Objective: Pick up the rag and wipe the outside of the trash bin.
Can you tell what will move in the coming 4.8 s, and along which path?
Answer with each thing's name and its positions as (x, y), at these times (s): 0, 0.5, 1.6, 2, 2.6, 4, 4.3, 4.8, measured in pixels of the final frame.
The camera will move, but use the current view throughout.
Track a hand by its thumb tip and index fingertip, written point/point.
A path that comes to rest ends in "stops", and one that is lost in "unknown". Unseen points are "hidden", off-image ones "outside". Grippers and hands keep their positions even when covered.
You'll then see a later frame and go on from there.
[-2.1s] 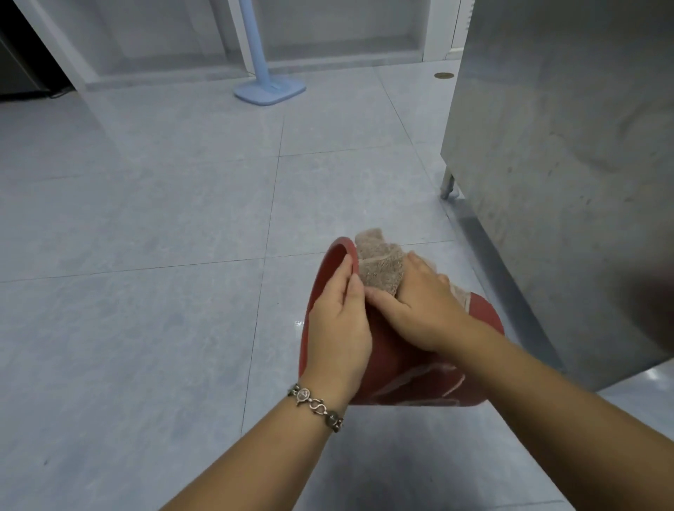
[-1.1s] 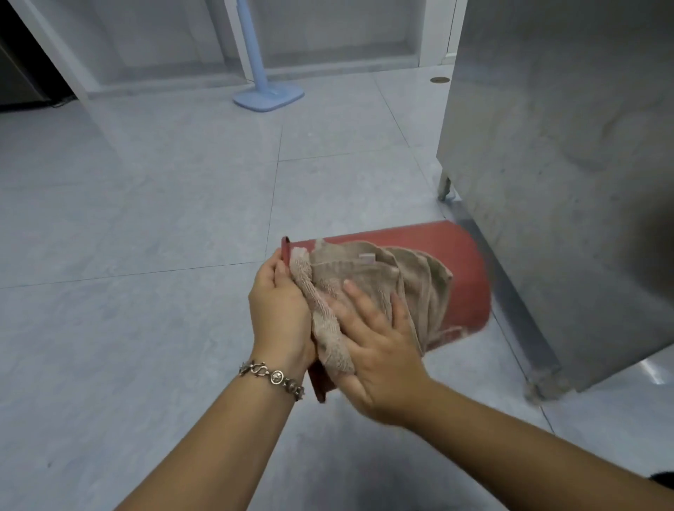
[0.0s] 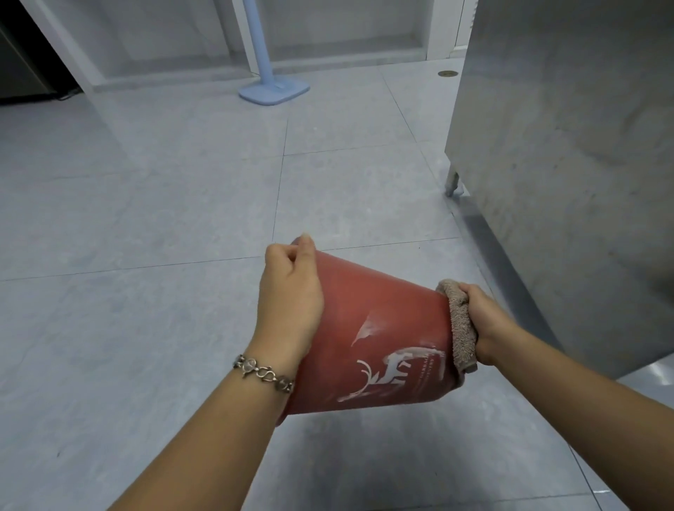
red plastic trash bin: (366, 335) (368, 313) (388, 301) (387, 310) (377, 327) (356, 319) (364, 314) (360, 318)
beige rag: (460, 327) (468, 323) (381, 257) (374, 268) (367, 285) (362, 316) (421, 305) (377, 313)
left hand: (303, 228)/(312, 252) (363, 257)/(356, 225) (332, 245)/(323, 217) (328, 251)/(324, 229) (325, 267)/(327, 249) (329, 276)/(326, 249) (348, 278)/(343, 249) (332, 273)/(329, 248)
right hand: (444, 290)/(445, 296) (462, 295)/(461, 295) (364, 286)/(365, 240) (342, 307)/(339, 255) (343, 327)/(338, 276) (323, 346)/(369, 305) (421, 290)/(417, 307) (348, 343)/(370, 308)

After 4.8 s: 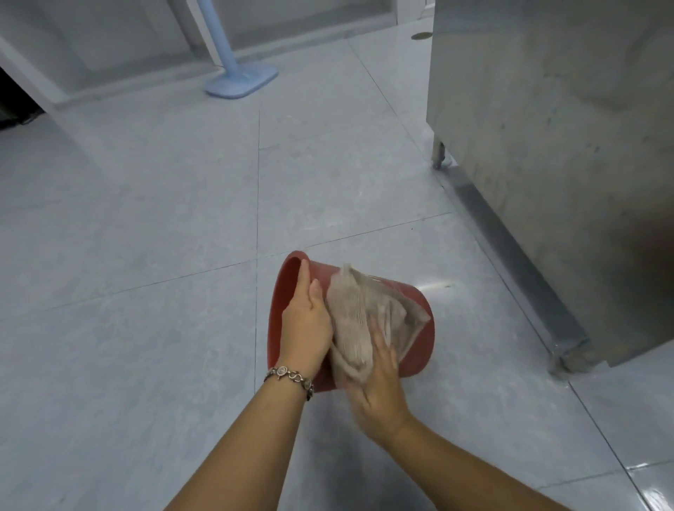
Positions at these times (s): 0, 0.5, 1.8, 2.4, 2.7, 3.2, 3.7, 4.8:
red plastic trash bin: (350, 325) (341, 327) (330, 320) (341, 324) (339, 328) (332, 329) (336, 334) (359, 304)
beige rag: (368, 316) (405, 290) (389, 295) (366, 321) (408, 306) (421, 341) (474, 355) (502, 294)
left hand: (312, 279)/(305, 251) (301, 280)/(294, 256) (326, 294)/(323, 259) (319, 282)/(316, 253) (307, 287)/(301, 259) (318, 273)/(310, 248) (391, 341)/(386, 329) (454, 283)/(445, 258)
right hand: (340, 355)/(361, 311) (381, 286)/(398, 273) (374, 295)/(395, 282) (324, 354)/(340, 317) (395, 309)/(413, 295) (426, 303)/(416, 328) (485, 322)/(493, 344) (497, 286)/(506, 276)

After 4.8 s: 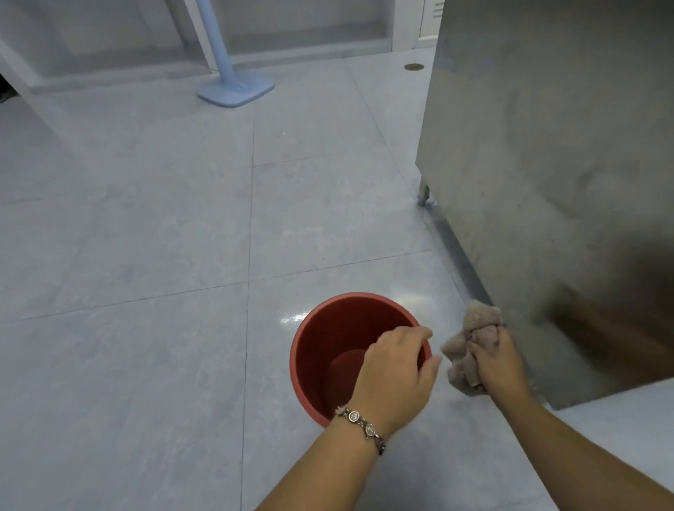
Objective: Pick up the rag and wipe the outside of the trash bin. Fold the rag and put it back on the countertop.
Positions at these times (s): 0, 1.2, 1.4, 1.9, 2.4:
red plastic trash bin: (358, 360) (450, 280) stops

